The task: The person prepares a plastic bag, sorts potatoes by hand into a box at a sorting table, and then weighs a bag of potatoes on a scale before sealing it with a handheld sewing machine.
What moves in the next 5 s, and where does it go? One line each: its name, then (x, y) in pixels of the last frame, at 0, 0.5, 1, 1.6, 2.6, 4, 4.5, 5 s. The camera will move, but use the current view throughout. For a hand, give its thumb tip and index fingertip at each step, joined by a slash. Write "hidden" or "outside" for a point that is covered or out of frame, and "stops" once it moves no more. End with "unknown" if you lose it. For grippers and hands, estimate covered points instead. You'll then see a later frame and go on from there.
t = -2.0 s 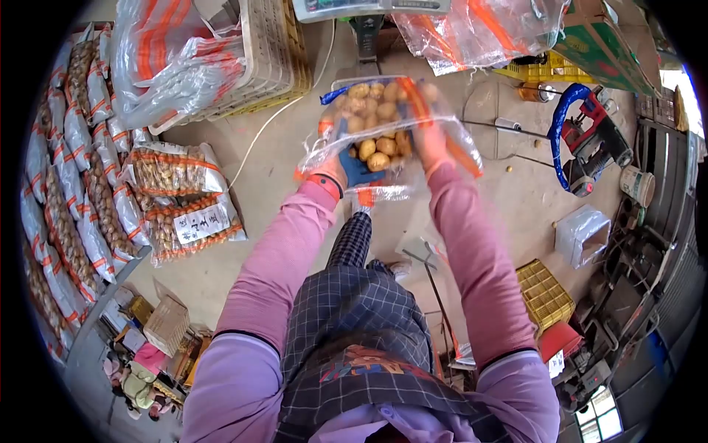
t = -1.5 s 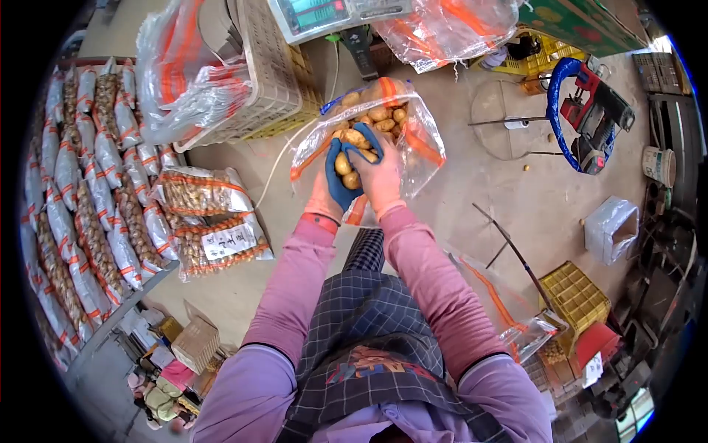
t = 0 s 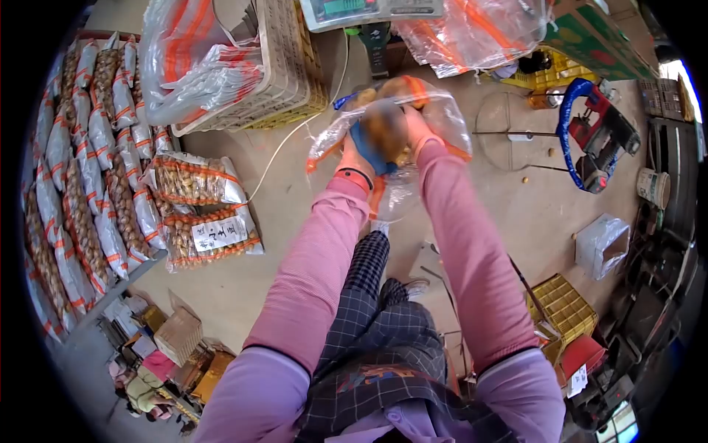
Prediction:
clear orange-striped bag of potatoes: (389, 127) (389, 127) (389, 127) (389, 127) (389, 127) (430, 103) (420, 102) (381, 129)
white paper label: hidden hidden hidden hidden hidden (620, 6) outside (362, 161)
metal stand with an empty plastic bag: (501, 318) (501, 318) (501, 318) (501, 318) (368, 389) hidden hidden hidden
double handful of potatoes: (384, 133) (374, 152) (516, 348) hidden hidden hidden hidden hidden
left hand: (373, 122)/(388, 117) (355, 136)/(373, 129) (512, 345)/(517, 321) (504, 365)/(506, 370) (358, 348)/(359, 342) (527, 86)/(525, 84) (287, 159)/(268, 160) (283, 133)/(284, 129)
right hand: (383, 107)/(389, 105) (365, 150)/(384, 130) (514, 354)/(530, 338) (493, 374)/(496, 368) (340, 408)/(340, 405) unknown

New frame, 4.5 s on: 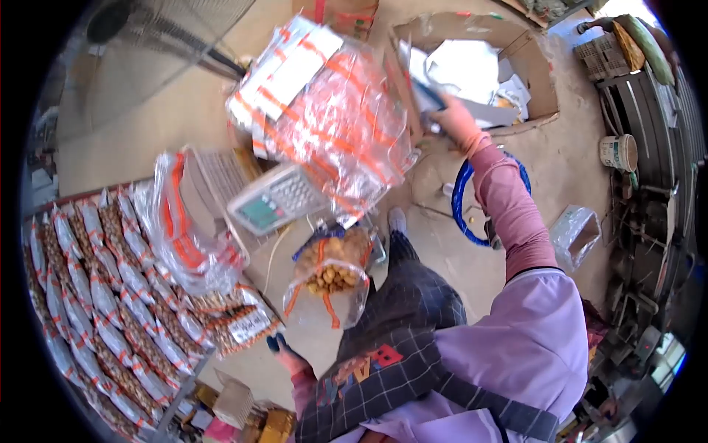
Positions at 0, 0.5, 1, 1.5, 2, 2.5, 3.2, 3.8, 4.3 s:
clear orange-striped bag of potatoes: (329, 271) (315, 289) (325, 281) (335, 267) (316, 279) (300, 288) (303, 283) (273, 311) hidden
red and black handheld sewing machine: (503, 195) (503, 195) (503, 195) (501, 191) (424, 255) (357, 257) (327, 272) (284, 304) (267, 330)
white paper label: (425, 91) (322, 281) (319, 288) (325, 277) (309, 289) (303, 289) (307, 288) hidden hidden
left hand: (278, 332)/(271, 328) (271, 304)/(271, 299) (278, 303)/(251, 284) (350, 275)/(331, 258) (351, 278)/(348, 269) (345, 277)/(339, 267) (292, 318)/(290, 308) (281, 329)/(281, 324) (297, 321)/(292, 317)
right hand: (427, 115)/(432, 91) (327, 260)/(331, 256) (473, 250)/(481, 241) (504, 203)/(505, 198) (432, 268)/(434, 266) (363, 271)/(365, 258) (336, 278)/(340, 265) (299, 313)/(301, 304) (285, 334)/(282, 326)

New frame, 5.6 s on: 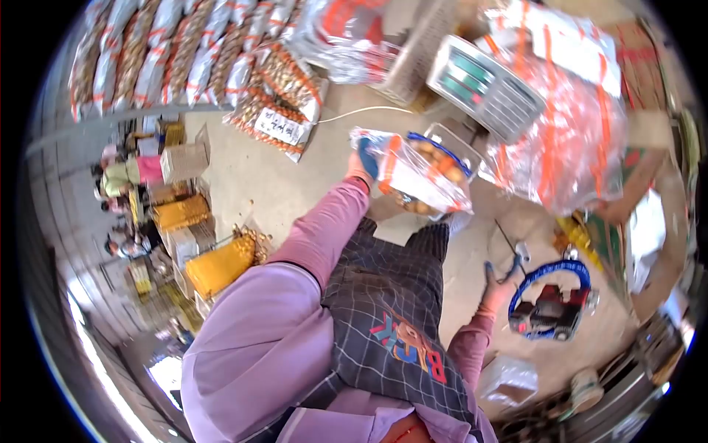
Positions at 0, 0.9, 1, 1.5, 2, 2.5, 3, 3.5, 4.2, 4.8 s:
clear orange-striped bag of potatoes: (420, 175) (200, 150) (291, 124) stops
left hand: (360, 142)/(369, 144) (178, 149)/(182, 141) (155, 172)/(158, 162) (349, 354)/(349, 350) (336, 380)/(336, 377) (377, 437)/(380, 432) (334, 434)/(337, 432) (304, 427)/(302, 427) (305, 422)/(299, 419) (305, 430)/(302, 430)
right hand: (494, 266)/(517, 259) (172, 90)/(173, 88) (123, 109)/(125, 106) (352, 228)/(359, 223) (304, 240)/(310, 239) (311, 396)/(308, 392) (300, 423)/(295, 420) (297, 418)/(294, 416) (292, 409)/(288, 407) (287, 408)/(284, 407)

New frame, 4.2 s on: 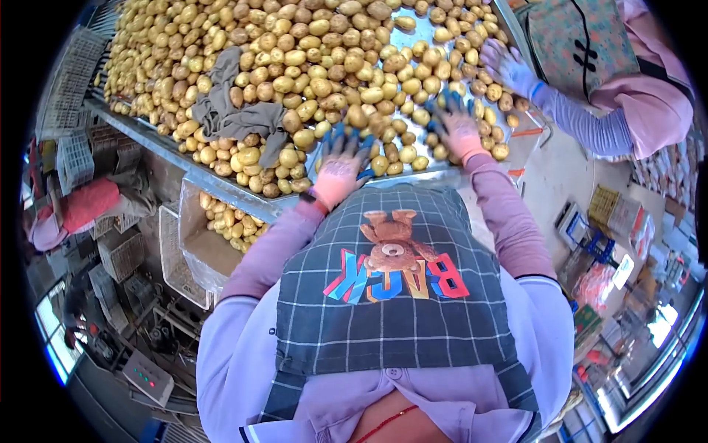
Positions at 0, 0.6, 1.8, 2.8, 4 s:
handful of small potatoes: hidden hidden hidden (334, 203) (293, 213)
left hand: (370, 171)/(367, 140) (302, 178)/(286, 161) (324, 120)/(320, 112) (340, 191)/(344, 176) (275, 198)/(286, 195)
right hand: (432, 123)/(429, 104) (431, 105)/(423, 85) (428, 138)/(428, 117) (368, 92)/(363, 87) (307, 151)/(296, 149)

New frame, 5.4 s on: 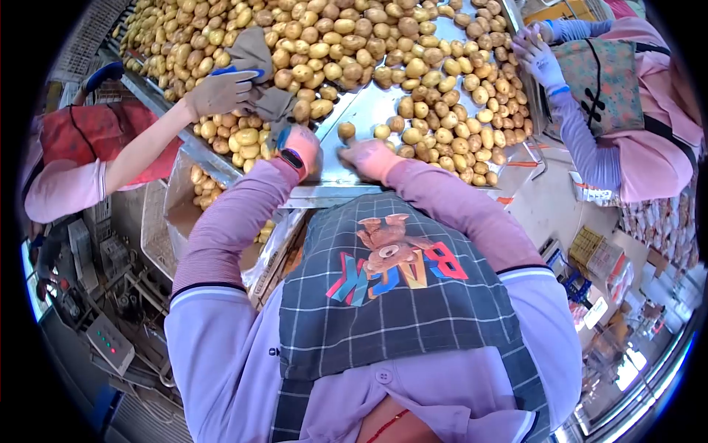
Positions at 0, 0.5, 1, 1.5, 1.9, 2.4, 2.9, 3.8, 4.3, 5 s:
handful of small potatoes: hidden (369, 137) (345, 147) (324, 166) (292, 225) hidden hidden hidden hidden hidden
left hand: (306, 150)/(303, 149) (356, 121)/(383, 118) (332, 142)/(348, 128) (340, 166)/(332, 148) (274, 221)/(281, 214) (280, 309)/(283, 306) (355, 170)/(333, 144) (295, 176)/(308, 171) (287, 127)/(267, 113) (245, 125)/(237, 124)
right hand: (350, 159)/(342, 150) (377, 141)/(375, 112) (374, 74)/(370, 61) (364, 132)/(353, 117) (241, 197)/(230, 169) (298, 157)/(290, 146) (410, 111)/(404, 92) (303, 165)/(299, 147) (297, 134)/(285, 115) (268, 188)/(255, 173)

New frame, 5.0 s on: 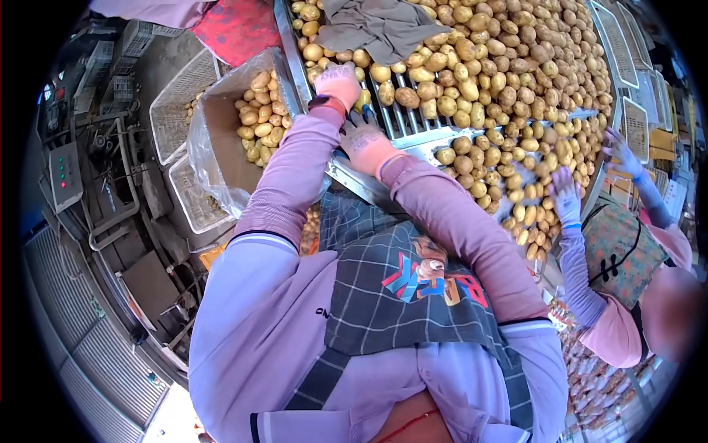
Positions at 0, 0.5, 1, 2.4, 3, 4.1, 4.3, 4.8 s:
a few small potatoes: hidden (398, 123) (363, 165) hidden hidden hidden hidden hidden
left hand: (357, 80)/(348, 72) (387, 129)/(381, 117) (363, 149)/(377, 142) (335, 235)/(332, 221) (278, 151)/(278, 151) (464, 137)/(466, 104) (438, 217)/(445, 201) (427, 134)/(428, 123)
right hand: (342, 156)/(339, 133) (468, 166)/(463, 146) (367, 145)/(373, 116) (367, 170)/(356, 148) (463, 206)/(471, 187) (455, 230)/(460, 212) (497, 226)/(509, 216) (495, 156)/(491, 144)

